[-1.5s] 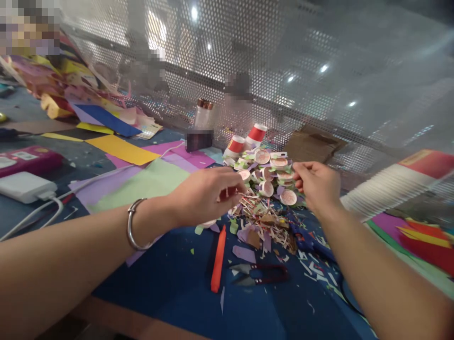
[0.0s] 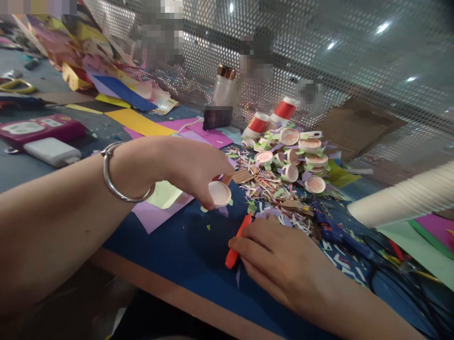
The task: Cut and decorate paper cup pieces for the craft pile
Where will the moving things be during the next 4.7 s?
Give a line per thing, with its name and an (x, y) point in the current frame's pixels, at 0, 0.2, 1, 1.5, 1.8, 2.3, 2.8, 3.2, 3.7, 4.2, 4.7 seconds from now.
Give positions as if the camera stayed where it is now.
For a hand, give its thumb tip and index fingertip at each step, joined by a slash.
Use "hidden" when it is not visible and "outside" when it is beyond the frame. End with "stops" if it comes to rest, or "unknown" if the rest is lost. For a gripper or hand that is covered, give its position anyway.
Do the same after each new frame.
paper cup turtle with green legs: (219, 194) (223, 208) (234, 225) stops
orange marker pen: (238, 241) (249, 239) (268, 220) (267, 218) (265, 219) (271, 222) (269, 226) (267, 226) (279, 225) (270, 218) (275, 218)
left hand: (210, 199)/(222, 187) (211, 220)/(226, 205) (221, 234)/(240, 216) (224, 235)/(237, 216) (223, 236)/(236, 217) (225, 240)/(238, 217) (221, 237)/(237, 216) (222, 239)/(240, 217) (220, 238)/(238, 216) (220, 237)/(240, 218) (222, 230)/(240, 217)
right hand: (242, 252)/(229, 249) (255, 252)/(242, 244) (275, 224)/(267, 214) (271, 220)/(262, 212) (272, 221)/(262, 212) (280, 219)/(269, 217) (266, 225)/(261, 221) (265, 225)/(259, 224) (277, 219)/(273, 222) (270, 216)/(264, 216) (274, 216)/(267, 215)

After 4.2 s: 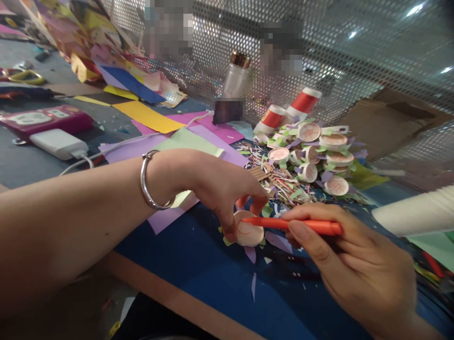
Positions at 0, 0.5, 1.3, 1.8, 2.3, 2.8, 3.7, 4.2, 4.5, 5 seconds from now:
orange marker pen: (293, 225) (299, 225) (308, 239) (294, 231) (300, 239) (294, 226) (301, 227) (302, 232) (308, 238) (299, 231)
left hand: (233, 242)/(254, 221) (235, 234)/(254, 219) (236, 242)/(250, 219) (235, 243)/(251, 219) (234, 243)/(250, 220) (230, 230)/(250, 219) (232, 231)/(252, 220) (232, 230)/(252, 219) (232, 231)/(251, 219) (234, 233)/(251, 219)
right hand: (293, 221)/(286, 221) (298, 222)/(289, 220) (305, 231)/(296, 233) (291, 230)/(281, 224) (298, 235)/(289, 233) (292, 224)/(283, 220) (300, 223)/(290, 221) (299, 228)/(290, 227) (304, 233)/(296, 232) (297, 229)/(285, 225)

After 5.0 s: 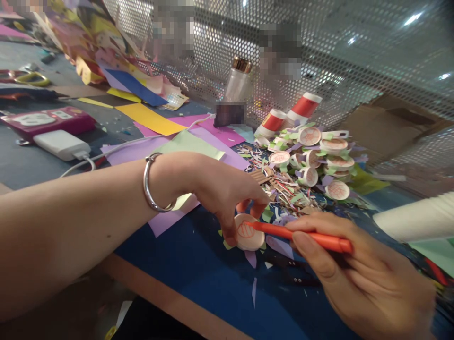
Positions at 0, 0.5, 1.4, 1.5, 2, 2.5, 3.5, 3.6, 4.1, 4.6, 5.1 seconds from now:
orange marker pen: (301, 236) (292, 234) (309, 241) (310, 239) (293, 237) (301, 235) (293, 240) (296, 240) (305, 238) (297, 245) (307, 238)
left hand: (235, 237)/(252, 222) (233, 233)/(252, 222) (233, 238)/(253, 223) (234, 237)/(254, 223) (235, 242)/(254, 223) (234, 237)/(254, 225) (231, 233)/(253, 224) (230, 233)/(253, 224) (230, 237)/(253, 224) (236, 249)/(252, 225) (235, 239)/(254, 225)
right hand: (299, 233)/(287, 229) (290, 235)/(280, 228) (308, 238)/(297, 234) (313, 235)/(301, 233) (291, 238)/(281, 230) (298, 231)/(290, 228) (295, 239)/(285, 235) (298, 238)/(288, 236) (308, 236)/(298, 232) (296, 242)/(286, 238) (310, 234)/(302, 231)

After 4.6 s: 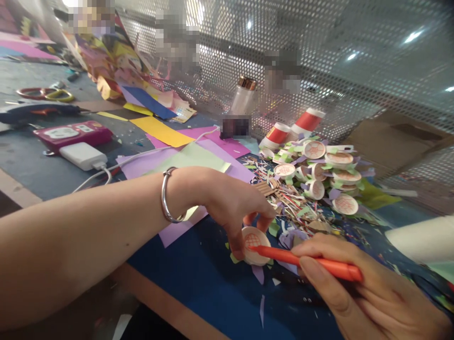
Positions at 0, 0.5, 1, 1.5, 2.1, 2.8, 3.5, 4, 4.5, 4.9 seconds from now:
orange marker pen: (306, 262) (316, 255) (310, 249) (306, 249) (311, 252) (296, 252) (303, 251) (296, 248) stops
left hand: (244, 263)/(259, 238) (243, 253)/(261, 239) (237, 246)/(259, 237) (239, 251)/(261, 238) (236, 247)/(261, 236) (241, 254)/(258, 240) (238, 246)/(260, 236) (240, 255)/(258, 237) stops
right hand: (305, 259)/(295, 254) (319, 251)/(310, 247) (313, 246)/(301, 241) (307, 246)/(298, 244) (313, 251)/(301, 245) (296, 252)/(284, 243) (304, 251)/(292, 243) (298, 252)/(284, 239) stops

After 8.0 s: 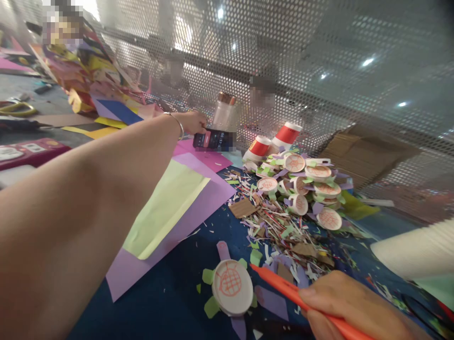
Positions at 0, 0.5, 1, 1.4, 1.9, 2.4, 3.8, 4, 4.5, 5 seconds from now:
paper cup turtle with green legs: (233, 286) (233, 286) (233, 286) (234, 281) (236, 281) (235, 282) (239, 293) (239, 295) (239, 294) (240, 300)
orange marker pen: hidden hidden hidden (312, 312) (299, 303) (289, 304) outside outside outside outside

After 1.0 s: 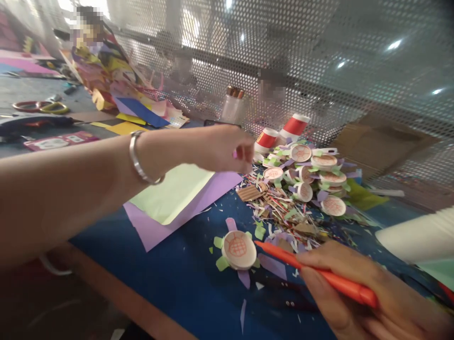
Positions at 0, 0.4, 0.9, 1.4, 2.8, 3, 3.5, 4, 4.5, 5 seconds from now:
paper cup turtle with green legs: (239, 249) (240, 249) (242, 250) (242, 251) (245, 256) (244, 258) (245, 256) (245, 261) (251, 251) (247, 262)
orange marker pen: hidden (303, 260) (293, 256) (285, 256) (301, 275) (295, 274) (299, 277) (296, 277) (320, 267) (287, 260)
left hand: (248, 169)/(244, 163) (236, 282)/(250, 225) (242, 285)/(242, 239) (240, 285)/(242, 239) (251, 262)/(248, 240) (251, 264)/(248, 239) (255, 258)/(251, 236) (256, 262)/(255, 240) (253, 276)/(257, 233) (243, 298)/(252, 248)

